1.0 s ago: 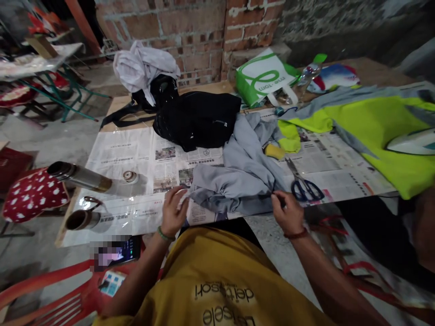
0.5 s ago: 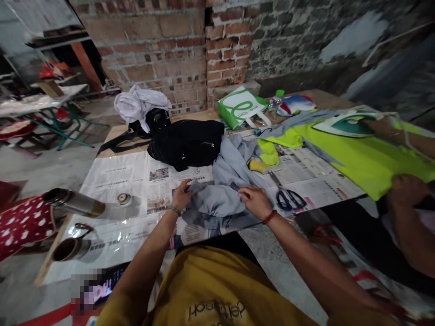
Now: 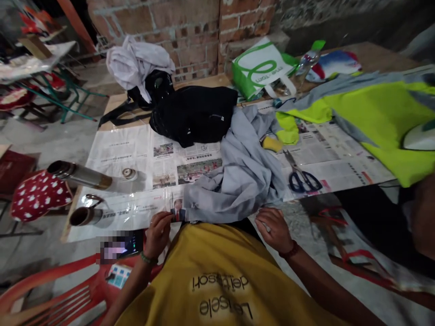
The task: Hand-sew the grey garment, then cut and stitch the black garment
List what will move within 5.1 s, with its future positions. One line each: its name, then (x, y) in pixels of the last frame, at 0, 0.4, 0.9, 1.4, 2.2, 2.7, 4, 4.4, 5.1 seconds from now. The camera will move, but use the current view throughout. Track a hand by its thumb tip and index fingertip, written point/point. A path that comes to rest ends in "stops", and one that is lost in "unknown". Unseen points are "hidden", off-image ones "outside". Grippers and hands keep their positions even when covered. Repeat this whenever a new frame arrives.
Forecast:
left hand: (170, 220)/(176, 214) (186, 206)/(190, 200) (189, 207)/(193, 202) (215, 203)/(213, 206) (178, 194)/(176, 195) (179, 194)/(177, 195) (178, 187)/(174, 189) (168, 191)/(166, 192) (169, 190)/(166, 192)
right hand: (256, 218)/(255, 219) (245, 207)/(242, 201) (246, 208)/(244, 207) (246, 209)/(244, 208) (265, 207)/(264, 204) (235, 207)/(232, 206) (232, 205)/(231, 195) (210, 199)/(211, 200) (239, 197)/(235, 199)

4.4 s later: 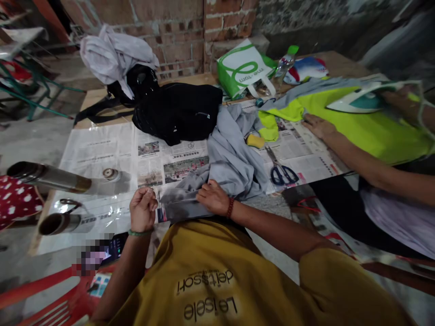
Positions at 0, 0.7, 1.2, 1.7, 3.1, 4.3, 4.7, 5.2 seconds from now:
left hand: (153, 191)/(151, 192) (154, 189)/(151, 192) (158, 193)/(155, 191) (191, 196)/(197, 188) (226, 201)/(223, 205) (190, 193)/(191, 186) (185, 207)/(188, 194) (184, 206)/(189, 203)
right hand: (198, 196)/(199, 198) (225, 193)/(222, 195) (228, 197)/(226, 191) (251, 190)/(241, 183) (252, 189)/(248, 189) (233, 197)/(233, 197) (221, 203)/(217, 197) (224, 199)/(220, 200)

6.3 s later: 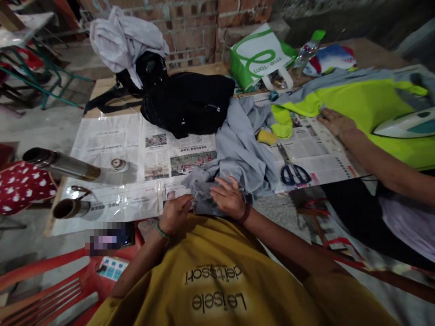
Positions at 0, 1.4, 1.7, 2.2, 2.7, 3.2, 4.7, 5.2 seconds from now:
left hand: (191, 200)/(195, 199) (190, 197)/(192, 195) (190, 196)/(193, 195) (196, 209)/(195, 208) (233, 203)/(237, 193) (223, 181)/(220, 183) (203, 193)/(206, 195) (206, 191)/(208, 194)
right hand: (213, 194)/(210, 196) (228, 198)/(226, 191) (250, 200)/(250, 192) (258, 202)/(256, 200) (252, 196)/(242, 190) (238, 181)/(234, 179) (230, 181)/(226, 179) (227, 181)/(223, 180)

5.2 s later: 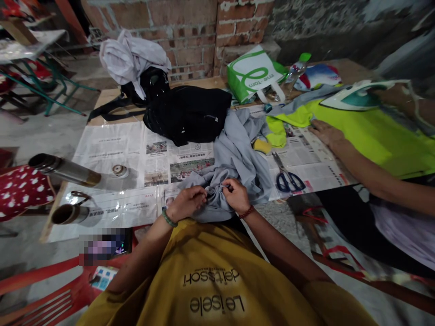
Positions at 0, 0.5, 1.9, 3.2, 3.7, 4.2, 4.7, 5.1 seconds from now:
blue-handled scissors: (284, 175) (284, 175) (284, 175) (286, 191) (241, 220) (228, 219) (223, 218) (223, 219)
left hand: (205, 197)/(206, 199) (198, 187)/(201, 185) (202, 195)/(208, 192) (198, 196)/(204, 195) stops
right hand: (225, 187)/(221, 186) (212, 191)/(208, 187) (208, 193)/(204, 189) (287, 196)/(285, 195) (246, 230)/(235, 223) (224, 222)/(224, 225) (219, 221)/(221, 225) (220, 223)/(221, 224)

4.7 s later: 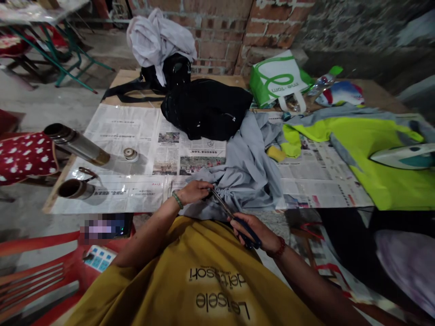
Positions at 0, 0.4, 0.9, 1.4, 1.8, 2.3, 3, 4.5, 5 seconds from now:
blue-handled scissors: (235, 219) (235, 219) (301, 191) (295, 190) stops
left hand: (207, 192)/(214, 189) (207, 193)/(214, 189) (189, 175)/(191, 170) (205, 197)/(206, 183) (206, 207)/(204, 188) (209, 212)/(213, 194) (190, 205)/(196, 200) (197, 212)/(202, 210) unknown
right hand: (229, 221)/(228, 225) (229, 223)/(227, 224) (294, 194)/(301, 190) (250, 196)/(245, 195) (209, 207)/(203, 207) (208, 207)/(207, 206) (205, 216)/(206, 218) (208, 215)/(208, 219) (212, 214)/(212, 218)

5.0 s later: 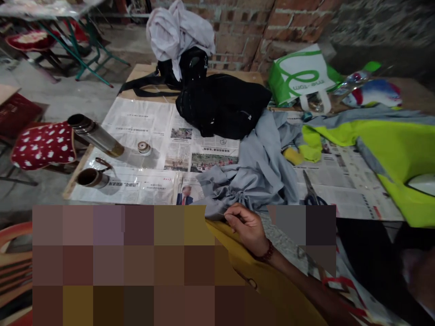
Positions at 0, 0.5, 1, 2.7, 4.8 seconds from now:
right hand: (226, 214)/(225, 218) (225, 215)/(220, 218) (224, 214)/(220, 218) (218, 225)/(218, 230) (225, 218)/(219, 221)

